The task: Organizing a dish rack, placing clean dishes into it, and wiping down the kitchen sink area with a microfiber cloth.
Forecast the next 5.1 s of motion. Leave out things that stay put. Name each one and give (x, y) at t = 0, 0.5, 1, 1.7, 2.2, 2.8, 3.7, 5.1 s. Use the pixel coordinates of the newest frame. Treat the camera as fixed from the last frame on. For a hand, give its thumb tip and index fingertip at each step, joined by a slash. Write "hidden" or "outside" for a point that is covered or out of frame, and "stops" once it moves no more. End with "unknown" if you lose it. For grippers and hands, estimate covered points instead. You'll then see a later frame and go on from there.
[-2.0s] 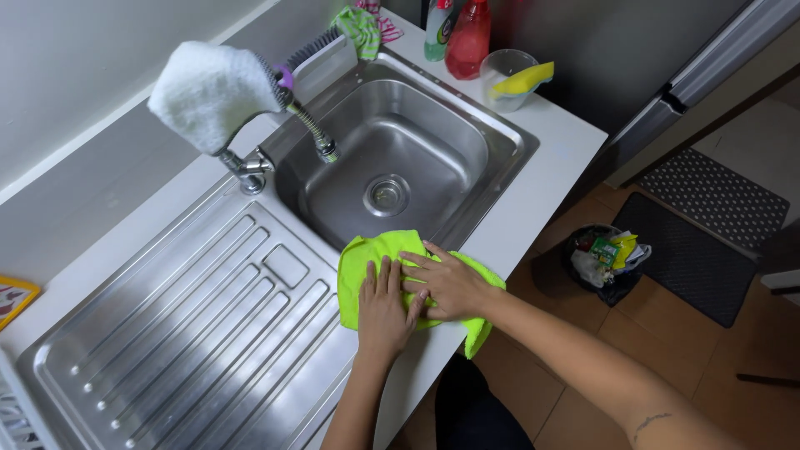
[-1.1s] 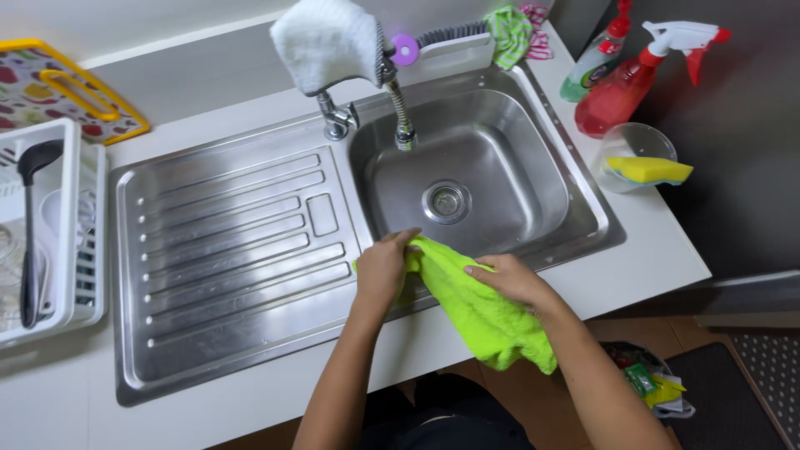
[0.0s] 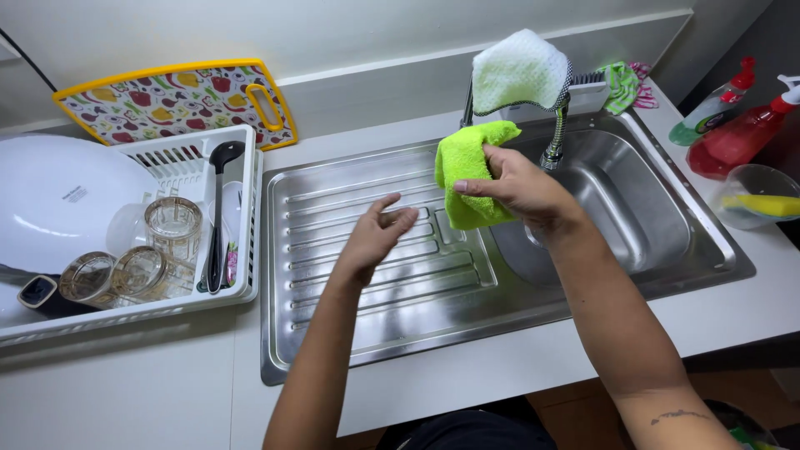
neon green microfiber cloth: (470, 170) (464, 237) (462, 217) (524, 278) (620, 256) (648, 215) (600, 240) (590, 209)
left hand: (410, 213)/(396, 198) (460, 265)/(400, 179) (446, 249)/(419, 183) (536, 308)/(585, 300) (671, 302)/(680, 232) (590, 194)/(608, 200) (602, 226)/(617, 234) (575, 198)/(573, 200)
right hand: (459, 186)/(449, 162) (444, 218)/(447, 190) (512, 177)/(497, 173) (542, 235)/(496, 236) (610, 231)/(587, 235) (661, 203)/(677, 193) (572, 259)/(575, 259) (626, 188)/(610, 179)

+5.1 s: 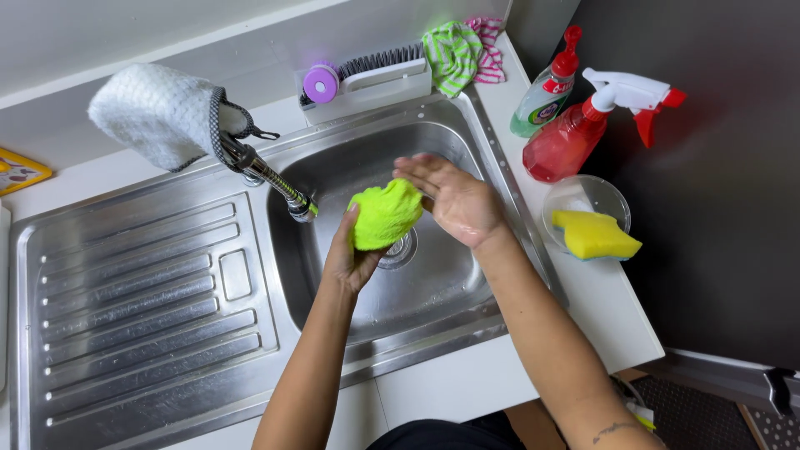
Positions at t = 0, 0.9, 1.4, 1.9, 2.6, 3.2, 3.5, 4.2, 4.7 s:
neon green microfiber cloth: (385, 214) (370, 248) (366, 261) (364, 259) (370, 248) (367, 262) (353, 281) (290, 291) (290, 287)
green and white striped cloth: (451, 55) (451, 55) (451, 55) (451, 55) (430, 69) (466, 132) (480, 164) (447, 132) (348, 159)
pink and white striped cloth: (488, 49) (488, 49) (488, 49) (488, 49) (468, 52) (498, 117) (515, 153) (469, 99) (355, 116)
white holder with scrub brushes: (368, 84) (364, 80) (335, 78) (320, 78) (335, 81) stops
left hand: (356, 207)/(371, 200) (345, 220)/(350, 223) (345, 237)/(350, 237) (342, 237)/(346, 236) (360, 230)/(346, 223) (357, 246)/(344, 233) (342, 264)/(330, 249) (269, 276)/(261, 262) (269, 273)/(261, 261)
right hand: (415, 189)/(402, 176) (391, 91)/(392, 90) (361, 90)/(364, 96) (345, 96)/(344, 83) (434, 81)/(444, 58) (480, 152)/(483, 118) (492, 182)/(502, 152) (468, 142)/(462, 114) (375, 158)/(360, 146)

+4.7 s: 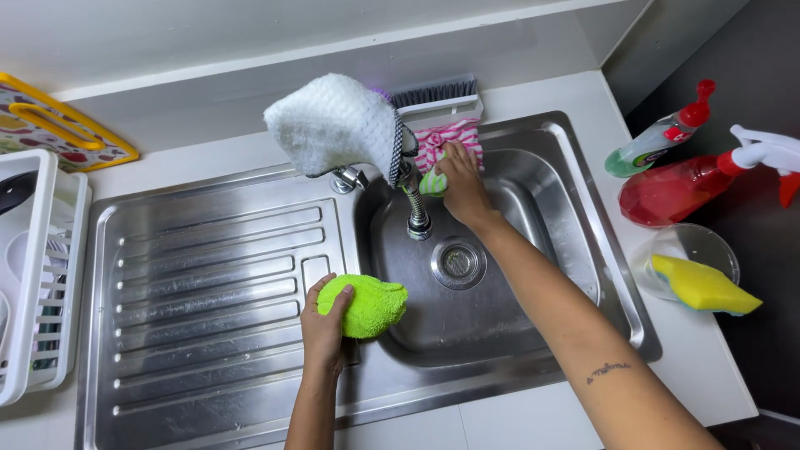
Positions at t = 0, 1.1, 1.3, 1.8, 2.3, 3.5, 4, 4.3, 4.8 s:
neon green microfiber cloth: (366, 305) (347, 317) (368, 312) (367, 314) (344, 311) (234, 379) (197, 369) (71, 332) (25, 265)
green and white striped cloth: (434, 183) (465, 378) (581, 345) (568, 238) (519, 325) (432, 355) stops
pink and white striped cloth: (448, 141) (487, 352) (623, 324) (592, 208) (566, 298) (513, 288) stops
left hand: (350, 289)/(336, 275) (319, 301)/(315, 283) (340, 297)/(333, 279) (340, 301)/(329, 285) (314, 309)/(300, 291) (196, 353)/(175, 329) (201, 334)/(200, 310) outside outside
right hand: (451, 182)/(440, 170) (459, 380)/(453, 346) (560, 348)/(565, 312) (564, 250)/(561, 218) (499, 313)/(490, 271) (277, 308)/(266, 300) (227, 288)/(246, 280) (148, 304)/(150, 248) (245, 213)/(226, 190)

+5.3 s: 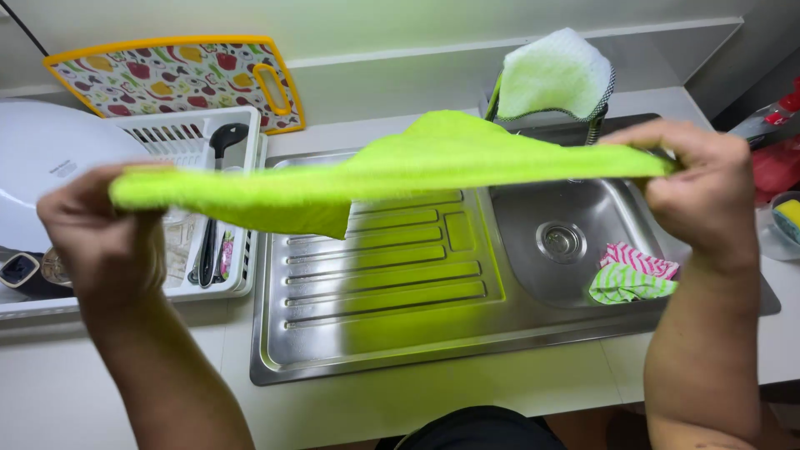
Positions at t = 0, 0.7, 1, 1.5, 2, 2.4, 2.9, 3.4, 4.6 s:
neon green microfiber cloth: (394, 172) (416, 257) (415, 257) (385, 260) (353, 271) (424, 268) (439, 187) (436, 185) (560, 276)
green and white striped cloth: (628, 286) (628, 286) (628, 286) (628, 286) (628, 286) (628, 286) (628, 286) (628, 286) (732, 277)
left hand: (161, 187)/(164, 178) (303, 256)/(264, 222) (408, 270)/(388, 234) (339, 248)/(368, 235) (307, 293)/(281, 257) (393, 275)/(375, 255) (415, 273)/(410, 255) (405, 262)/(401, 246) (648, 299)/(639, 261)
right hand: (653, 171)/(614, 142) (526, 207)/(528, 200) (504, 242)/(511, 246) (436, 236)/(421, 215) (359, 271)/(361, 244) (404, 314)/(411, 262) (411, 222)/(418, 182) (403, 221)/(412, 182) (644, 287)/(638, 276)

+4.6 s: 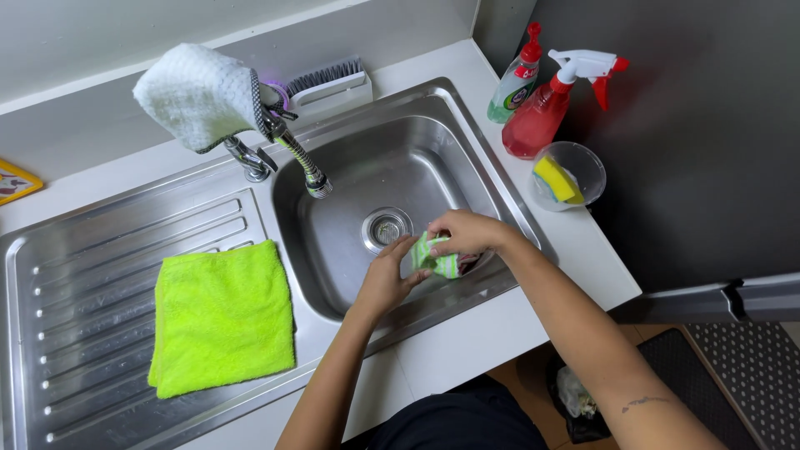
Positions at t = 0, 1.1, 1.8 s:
green and white striped cloth: (435, 255) (423, 235) (403, 226)
left hand: (429, 274)/(415, 236) (394, 223)/(391, 212) (340, 224)/(326, 212)
right hand: (439, 256)/(437, 244) (445, 219)/(437, 191) (460, 170)/(468, 162)

